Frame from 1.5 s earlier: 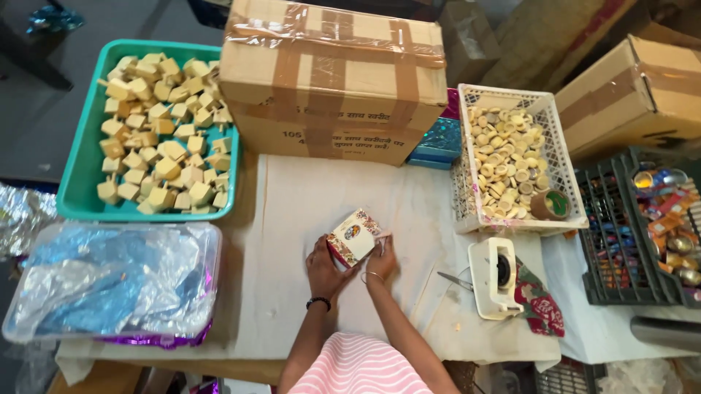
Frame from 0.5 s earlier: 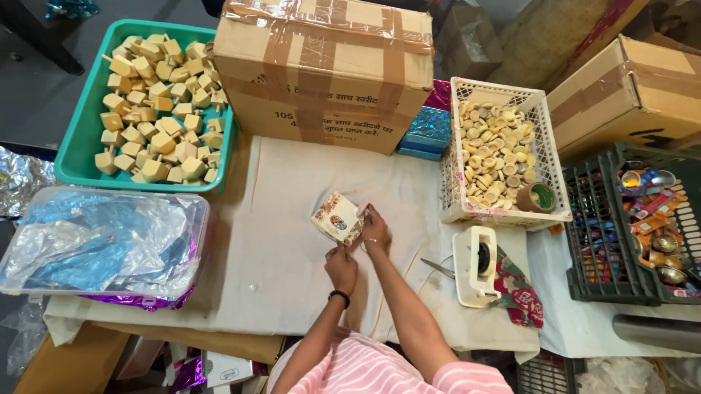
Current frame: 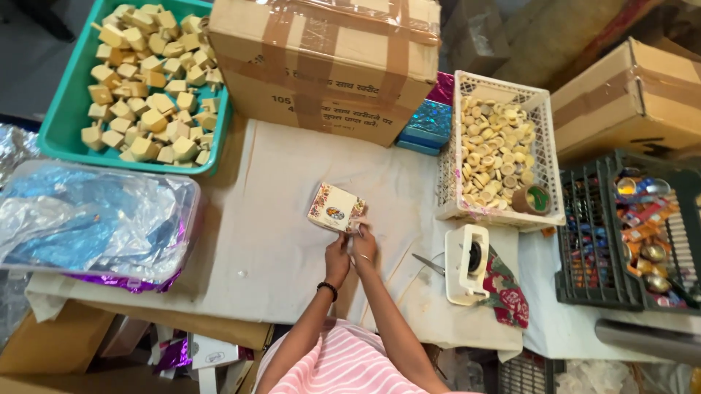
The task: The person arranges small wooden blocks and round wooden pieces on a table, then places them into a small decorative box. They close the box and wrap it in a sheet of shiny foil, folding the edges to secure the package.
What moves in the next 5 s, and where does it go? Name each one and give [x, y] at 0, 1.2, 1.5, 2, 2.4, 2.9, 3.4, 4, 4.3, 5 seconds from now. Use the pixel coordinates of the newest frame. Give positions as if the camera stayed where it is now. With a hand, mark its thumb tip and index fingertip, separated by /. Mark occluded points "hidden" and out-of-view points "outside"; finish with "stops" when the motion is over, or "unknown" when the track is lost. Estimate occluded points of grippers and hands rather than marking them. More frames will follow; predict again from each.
small decorative box: [336, 209] [325, 198] [330, 205] [336, 207] [323, 226] stops
blue and silver foil sheet: hidden hidden hidden hidden hidden hidden hidden [139, 224] [143, 227] [179, 245]
clear plastic container lid: [94, 221] [94, 221] [94, 221] [94, 221] [94, 221] [83, 243] outside outside outside outside
small pale pink cloth: [357, 223] [394, 228] stops
left hand: [344, 244]/[346, 230] [347, 234]/[347, 204] [347, 228]/[351, 209] [238, 332]/[211, 325] [233, 356]/[234, 351] [141, 278]/[146, 278] [91, 293]/[58, 302] [138, 253]/[136, 251] [145, 247]/[143, 246] [123, 222]/[95, 204]
right hand: [356, 232]/[357, 225] [352, 184]/[350, 181] [358, 199]/[356, 188] [355, 202]/[367, 191] [277, 267]/[272, 249] [158, 291]/[148, 271] [105, 276]/[93, 251] [115, 155]/[102, 127] [161, 249]/[127, 240] [194, 256]/[190, 258]

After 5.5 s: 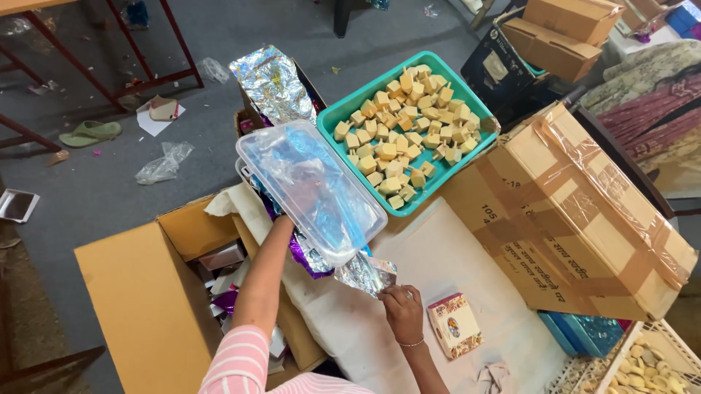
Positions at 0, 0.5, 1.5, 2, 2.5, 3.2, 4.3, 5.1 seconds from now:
blue and silver foil sheet: [365, 273] [383, 284] [370, 294] [370, 302] [369, 311] [430, 290] [424, 313] [446, 344]
left hand: [313, 191]/[314, 178] [305, 168]/[305, 168] [305, 179]/[309, 175] [298, 164]/[300, 157] [307, 180]/[298, 164] [288, 167]/[273, 151] [420, 303]/[389, 286] [441, 299]/[431, 304]
right hand: [384, 296]/[380, 294] [405, 322]/[399, 319] [410, 285]/[411, 271] [366, 285]/[365, 297] [381, 306]/[382, 306] [436, 302]/[436, 301] [434, 313]/[439, 326] [470, 350]/[470, 349]

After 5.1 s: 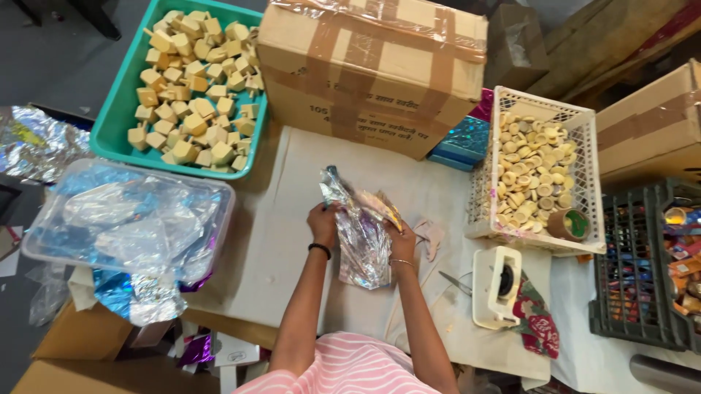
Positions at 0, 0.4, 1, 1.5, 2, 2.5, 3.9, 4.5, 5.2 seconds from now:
blue and silver foil sheet: [360, 233] [382, 231] [387, 220] [357, 237] [262, 231] [294, 189] [298, 233] [269, 221] [310, 214]
purple and silver foil scrap: hidden hidden hidden [359, 244] [457, 260] [540, 273] [464, 387] outside [440, 331]
left hand: [338, 202]/[337, 213] [353, 196]/[354, 206] [368, 206]/[370, 213] [343, 223]/[345, 217] [245, 210]/[250, 203] [348, 191]/[342, 187] [333, 205]/[332, 206] [310, 212]/[315, 210] [377, 239]/[367, 219]
right hand: [383, 221]/[384, 220] [425, 219]/[421, 224] [372, 231]/[378, 228] [365, 249]/[363, 249] [458, 255]/[457, 251] [534, 272]/[537, 270] [471, 377]/[468, 371] outside outside/[450, 392]

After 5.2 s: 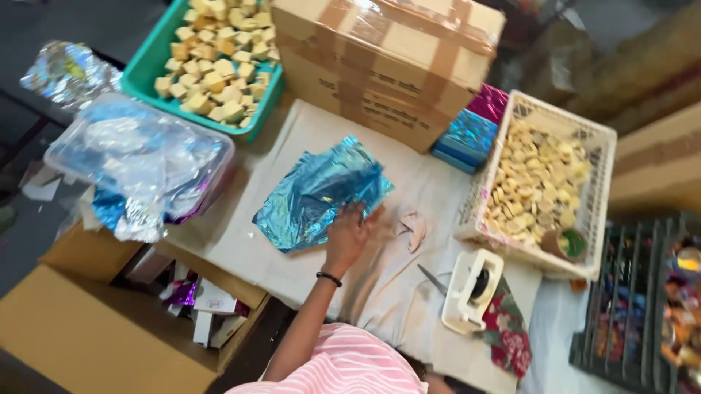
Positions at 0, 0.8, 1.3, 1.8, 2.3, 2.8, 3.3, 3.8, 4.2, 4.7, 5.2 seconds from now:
small decorative box: [364, 198] [364, 198] [364, 198] [364, 198] [353, 197] [361, 213] [411, 259] [413, 260] [404, 238] [362, 198] [362, 204]
blue and silver foil sheet: [320, 195] [293, 157] [293, 157] [293, 157] [267, 148] [289, 138] [360, 202] [359, 214] [357, 208] [355, 211] [352, 228]
purple and silver foil scrap: [416, 331] [361, 211] hidden hidden hidden hidden hidden hidden hidden hidden hidden
left hand: [369, 224]/[362, 202] [353, 206]/[353, 203] [221, 294]/[221, 296] [177, 288]/[182, 274] [241, 132]/[216, 109] [297, 162]/[297, 156] [391, 210]/[384, 210] [376, 230]/[381, 206] [374, 232]/[379, 215] [377, 260]/[379, 244] [330, 179]/[323, 180]
right hand: outside [358, 242]/[357, 221] [287, 215]/[281, 196] [274, 212]/[267, 190] [361, 212]/[374, 187] [356, 229]/[378, 211] [418, 271]/[414, 268] [425, 274]/[420, 270] [409, 260]/[416, 246] [365, 223]/[365, 203] [393, 213]/[408, 205]

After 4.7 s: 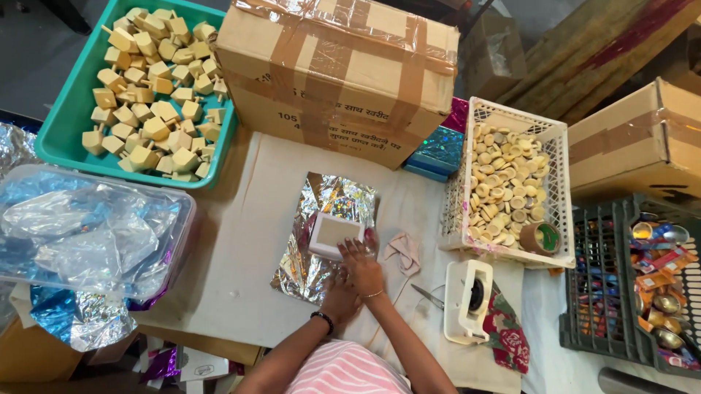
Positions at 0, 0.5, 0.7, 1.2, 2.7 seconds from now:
blue and silver foil sheet: [326, 235] [326, 252] [331, 249] [336, 257] [338, 246]
left hand: [363, 295]/[361, 277] [299, 220]/[291, 221] [298, 221]/[295, 220] [316, 203]/[308, 206] [316, 295]/[318, 284]
right hand: [345, 263]/[341, 243] [369, 240]/[382, 228] [376, 234]/[384, 228] [377, 221]/[378, 214] [350, 264]/[347, 250]

